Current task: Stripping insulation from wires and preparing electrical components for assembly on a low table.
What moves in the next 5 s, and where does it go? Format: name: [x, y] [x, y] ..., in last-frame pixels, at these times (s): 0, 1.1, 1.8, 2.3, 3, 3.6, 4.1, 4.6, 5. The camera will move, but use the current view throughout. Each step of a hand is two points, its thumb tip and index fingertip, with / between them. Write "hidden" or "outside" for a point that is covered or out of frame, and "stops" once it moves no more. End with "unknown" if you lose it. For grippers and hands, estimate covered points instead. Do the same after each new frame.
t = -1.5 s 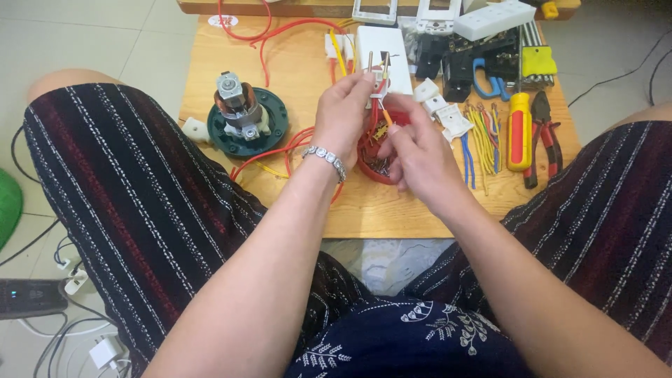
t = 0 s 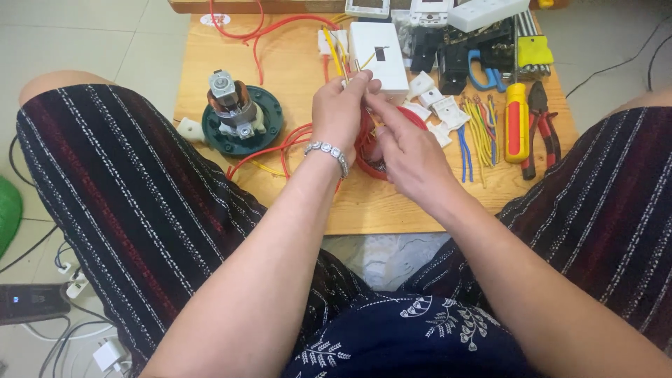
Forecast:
small orange screwdriver: [374, 120] hidden [418, 116] [433, 97] [437, 101] [484, 104] [472, 100] [439, 120] [443, 116]
white plug housing: [357, 88] [340, 93] [354, 93] [399, 123] [393, 118] [443, 109] [440, 107] [452, 102] [452, 102]
red twin power cord: [294, 138] [278, 148] [277, 148] [293, 140] [292, 140] [284, 146] [279, 148] stops
metal plug pin: hidden [324, 70] hidden hidden [398, 88] [373, 83] [368, 87] [369, 103] [370, 95]
metal plug pin: hidden [313, 79] hidden hidden [392, 83] [369, 79] [363, 82] [368, 98] [367, 90]
left hand: [362, 77]/[370, 76] [330, 73]/[339, 69] [353, 67]/[359, 69] [410, 140]/[413, 114] [403, 106]/[396, 86] [372, 96]/[374, 80] [365, 116]/[359, 114] [345, 136]/[358, 120] [367, 120]/[365, 106]
right hand: [385, 133]/[367, 96] [404, 108]/[393, 75] [426, 124]/[415, 106] [412, 103]/[413, 102] [410, 101]/[408, 97] [458, 101]/[459, 97] [447, 114]/[449, 102] [422, 133]/[420, 143] [418, 127]/[419, 128]

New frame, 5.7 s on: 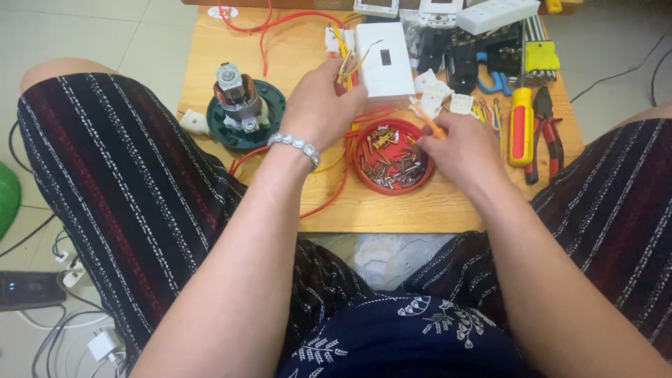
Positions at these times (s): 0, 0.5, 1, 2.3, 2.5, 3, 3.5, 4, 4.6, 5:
small orange screwdriver: [433, 126] [440, 125] [445, 120] [422, 126] [427, 123] [419, 112] [407, 116] [409, 116] [417, 120] [413, 121]
red twin power cord: [262, 149] [281, 144] [271, 149] [293, 139] [293, 138] [291, 142] [279, 146] stops
metal plug pin: [348, 65] [345, 59] [335, 46] hidden hidden [387, 86] [382, 77] [385, 80] [388, 81] [388, 89]
metal plug pin: [342, 65] [339, 58] [331, 49] hidden hidden hidden hidden hidden hidden hidden
left hand: [359, 87]/[350, 68] [349, 72]/[342, 50] [343, 55]/[333, 58] [387, 93]/[391, 91] [396, 102]/[399, 102] [377, 94]/[375, 96] [373, 84]/[376, 87] [376, 86]/[378, 90] [379, 89]/[381, 95] [382, 97]/[381, 102]
right hand: [424, 143]/[427, 142] [427, 140]/[430, 143] [434, 137]/[434, 131] [415, 143]/[416, 135] [414, 138]/[416, 134] [420, 126]/[419, 110] [416, 125]/[408, 113] [422, 123]/[410, 111] [426, 120]/[414, 113] [425, 126]/[412, 116]

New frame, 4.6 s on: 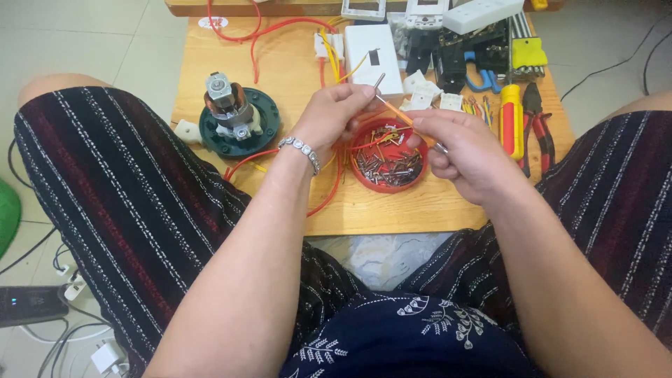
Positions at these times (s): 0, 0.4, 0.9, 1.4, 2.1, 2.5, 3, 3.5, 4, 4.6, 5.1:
left hand: [369, 91]/[372, 96] [373, 98]/[372, 103] [369, 101]/[369, 106] [373, 105]/[373, 108] [378, 101]/[373, 104] [380, 98]/[375, 97] [379, 95]/[374, 96] stops
right hand: [416, 120]/[404, 113] [416, 126]/[403, 116] [415, 135]/[405, 115] [415, 128]/[404, 125] [413, 137]/[406, 117] [413, 137]/[406, 116] [416, 129]/[417, 125] [413, 134]/[418, 129] [412, 136]/[413, 127] [419, 124]/[410, 129] [420, 115]/[413, 127]

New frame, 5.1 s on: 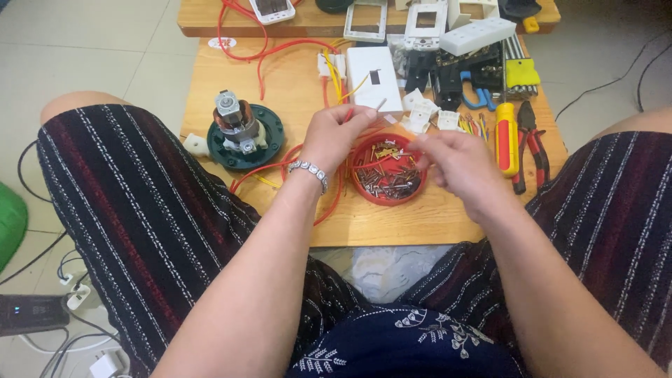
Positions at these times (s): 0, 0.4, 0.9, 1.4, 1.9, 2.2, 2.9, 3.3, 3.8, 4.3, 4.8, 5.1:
small orange screwdriver: [407, 133] [428, 124] [424, 126] [421, 133] [422, 133] [419, 132] [410, 127] [407, 128] [399, 130] stops
red twin power cord: [284, 163] [286, 164] [283, 163] [274, 166] [279, 166] [284, 165] [270, 164] [269, 164] [271, 165] [274, 165] stops
metal plug pin: [380, 105] [385, 129] [390, 148] hidden hidden hidden hidden hidden hidden hidden hidden hidden
metal plug pin: hidden hidden hidden hidden hidden hidden [362, 89] [372, 91] [368, 86] [376, 94] [380, 96] [380, 98]
left hand: [377, 116]/[373, 116] [374, 135]/[374, 131] [374, 127]/[370, 132] [382, 160]/[384, 139] [388, 165]/[389, 148] [385, 156]/[386, 147] [355, 101]/[350, 103] [364, 100]/[358, 105] [362, 93]/[360, 100] [368, 99]/[365, 106] [371, 102]/[366, 108] [376, 102]/[373, 109]
right hand: [421, 136]/[414, 147] [435, 130]/[428, 148] [436, 134]/[429, 148] [433, 143]/[427, 153] [434, 142]/[428, 149] [433, 142]/[427, 148] [425, 141]/[417, 144] [419, 141]/[413, 144] [411, 142]/[405, 139] [410, 139]/[403, 136] [410, 137]/[401, 142] [409, 139]/[398, 148]

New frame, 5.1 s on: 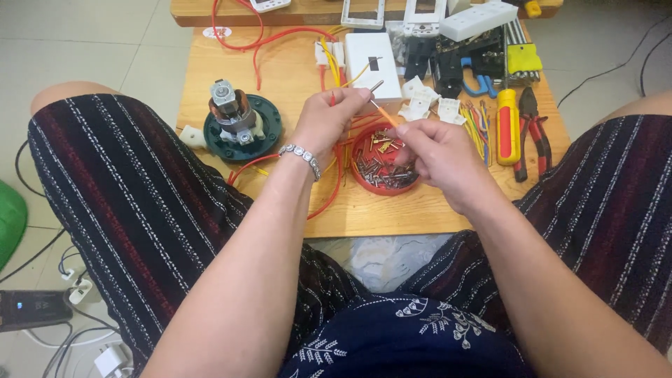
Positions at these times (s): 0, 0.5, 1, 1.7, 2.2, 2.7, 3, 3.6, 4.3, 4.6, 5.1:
right hand: [404, 128]/[393, 137] [405, 139]/[397, 135] [404, 137]/[397, 123] [400, 143]/[403, 116] [404, 130]/[404, 119] [399, 139]/[409, 129] [407, 129]/[402, 137] [402, 134]/[404, 130] [401, 131]/[397, 135] [403, 132]/[395, 129] [410, 125]/[396, 133]

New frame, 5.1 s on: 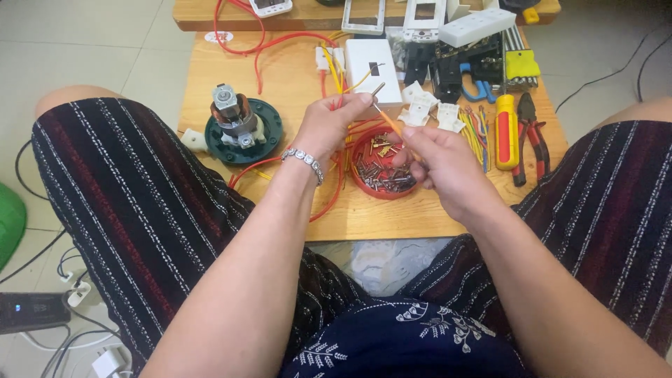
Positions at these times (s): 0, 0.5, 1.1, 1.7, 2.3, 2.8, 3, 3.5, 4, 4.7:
small orange screwdriver: [397, 128] [401, 130] [411, 124] [431, 112] [423, 115] [422, 114] [419, 114] stops
red twin power cord: [276, 159] [280, 160] [282, 159] [286, 157] stops
metal plug pin: [377, 89] [371, 90] [373, 94] [394, 112] [400, 124] [400, 122] [398, 122] stops
left hand: [370, 98]/[365, 102] [364, 94]/[358, 100] [366, 101]/[360, 106] [377, 116]/[379, 120] [390, 127]/[389, 126] [390, 127]/[387, 123] [389, 120]/[387, 120] [393, 112]/[390, 116] [391, 113]/[389, 120] [387, 107]/[390, 122]
right hand: [409, 130]/[395, 139] [411, 125]/[395, 136] [419, 119]/[402, 127] [413, 114]/[411, 128] [411, 122]/[407, 133] [409, 120]/[407, 129] [406, 121]/[405, 129] [401, 122]/[401, 132] stops

